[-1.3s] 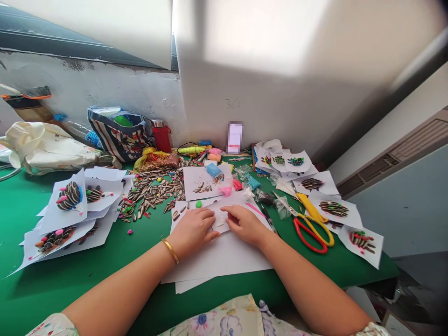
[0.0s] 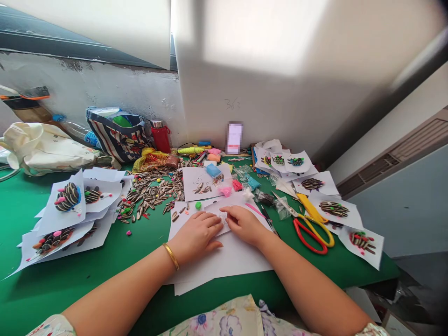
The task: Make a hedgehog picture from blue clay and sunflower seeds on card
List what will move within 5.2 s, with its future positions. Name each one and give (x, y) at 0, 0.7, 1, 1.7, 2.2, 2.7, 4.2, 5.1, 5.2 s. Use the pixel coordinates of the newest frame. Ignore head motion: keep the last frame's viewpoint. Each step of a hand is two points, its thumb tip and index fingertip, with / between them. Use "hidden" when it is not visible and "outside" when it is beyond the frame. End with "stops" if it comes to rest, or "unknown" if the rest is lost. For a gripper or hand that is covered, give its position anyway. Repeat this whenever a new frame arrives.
left hand: (222, 245)/(226, 229) (221, 246)/(225, 229) (220, 243)/(224, 228) (209, 229)/(212, 234) (219, 244)/(223, 232) (219, 242)/(223, 230) (219, 244)/(224, 228) (219, 242)/(222, 223) (219, 240)/(220, 224)
right hand: (229, 218)/(219, 211) (229, 218)/(219, 211) (229, 218)/(219, 210) (230, 218)/(219, 213) (229, 219)/(219, 213) (228, 219)/(219, 213) (228, 219)/(219, 215) (227, 221)/(218, 217) (224, 225)/(219, 220)

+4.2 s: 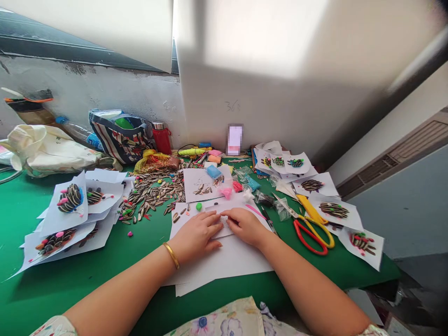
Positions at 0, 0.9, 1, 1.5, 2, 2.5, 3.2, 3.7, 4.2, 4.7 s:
small piece of white clay: (223, 220) (222, 222) (221, 224) (218, 227) (216, 229) (215, 228) (218, 227) (218, 225) (223, 222) (224, 223)
left hand: (220, 245)/(225, 229) (220, 243)/(223, 224) (220, 241)/(221, 225) (220, 236)/(216, 228) (219, 235)/(217, 228) (219, 234)/(217, 228) (218, 235)/(217, 227) (218, 235)/(218, 229) (221, 238)/(223, 229) (220, 240)/(222, 232)
right hand: (229, 220)/(219, 216) (228, 222)/(219, 218) (225, 226)/(219, 221) (221, 228)/(218, 227) (218, 230)/(215, 228) (216, 230)/(215, 230) (221, 227)/(218, 224) (221, 226)/(218, 221) (227, 216)/(219, 213) (233, 220)/(222, 220)

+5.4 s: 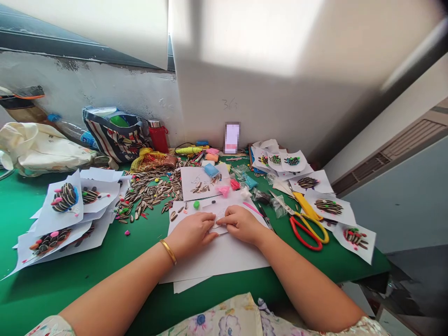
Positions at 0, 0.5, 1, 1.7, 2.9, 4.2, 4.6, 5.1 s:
right hand: (229, 223)/(217, 224) (229, 221)/(216, 221) (228, 220)/(218, 220) (229, 218)/(217, 215) (229, 217)/(218, 214) (223, 218)/(217, 213) (225, 215)/(218, 210) (226, 215)/(218, 210)

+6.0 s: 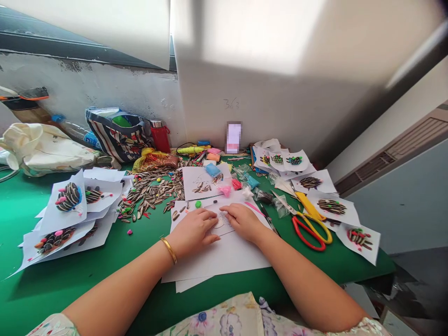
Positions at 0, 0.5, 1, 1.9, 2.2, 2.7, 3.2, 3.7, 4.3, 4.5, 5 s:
left hand: (218, 238)/(220, 225) (221, 243)/(223, 219) (220, 242)/(221, 220) (223, 242)/(223, 217) (224, 242)/(224, 217) (222, 238)/(221, 218) (222, 236)/(220, 220) stops
right hand: (227, 214)/(220, 210) (227, 214)/(219, 210) (228, 219)/(219, 221) (231, 216)/(220, 217) (229, 215)/(221, 214) (230, 215)/(220, 214) (231, 219)/(219, 219) (230, 221)/(218, 220) (229, 225)/(217, 225) (228, 226)/(217, 227) (228, 229)/(215, 231)

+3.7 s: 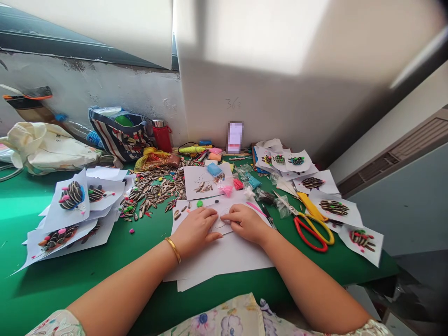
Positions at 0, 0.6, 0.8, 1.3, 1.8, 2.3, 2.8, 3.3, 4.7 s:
right hand: (231, 221)/(220, 220) (230, 225)/(218, 224) (230, 225)/(218, 226) (229, 228)/(216, 230) (232, 224)/(219, 224) (232, 221)/(219, 221) (232, 219)/(220, 218) (233, 219)/(222, 219) (229, 228)/(218, 227)

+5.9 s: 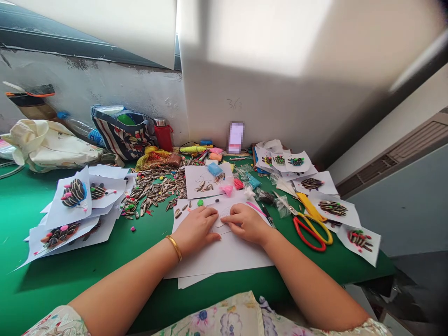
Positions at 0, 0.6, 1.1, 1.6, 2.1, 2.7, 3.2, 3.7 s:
right hand: (230, 223)/(220, 222) (228, 225)/(217, 223) (221, 227)/(218, 223) (221, 226)/(218, 220) (221, 226)/(219, 223) (219, 224)/(218, 221) (225, 228)/(219, 227) (227, 226)/(220, 225)

